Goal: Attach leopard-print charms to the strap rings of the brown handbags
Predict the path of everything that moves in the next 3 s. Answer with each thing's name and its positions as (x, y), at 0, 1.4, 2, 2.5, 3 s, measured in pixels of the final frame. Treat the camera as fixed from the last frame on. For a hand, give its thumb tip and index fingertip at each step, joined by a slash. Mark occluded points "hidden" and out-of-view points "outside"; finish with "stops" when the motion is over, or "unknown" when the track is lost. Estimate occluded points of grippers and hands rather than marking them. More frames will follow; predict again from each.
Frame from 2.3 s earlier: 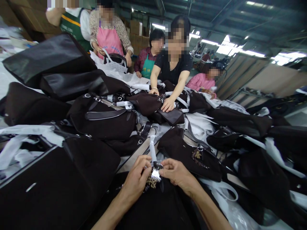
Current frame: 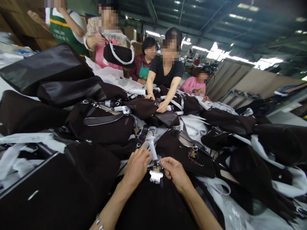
leopard-print charm: (156, 174) (150, 179) (151, 188) (155, 193) (154, 195)
left hand: (150, 156)/(152, 160) (148, 182)/(154, 172) (156, 174)/(155, 181) (159, 179)/(157, 185) (157, 182)/(156, 185)
right hand: (161, 160)/(162, 163) (162, 174)/(157, 174) (161, 186)/(160, 191) (168, 188)/(167, 192) (165, 182)/(165, 187)

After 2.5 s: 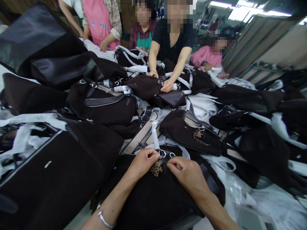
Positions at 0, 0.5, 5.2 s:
left hand: (160, 156)/(158, 161) (158, 158)/(158, 161) outside
right hand: (170, 164)/(169, 167) (166, 158)/(167, 163) outside

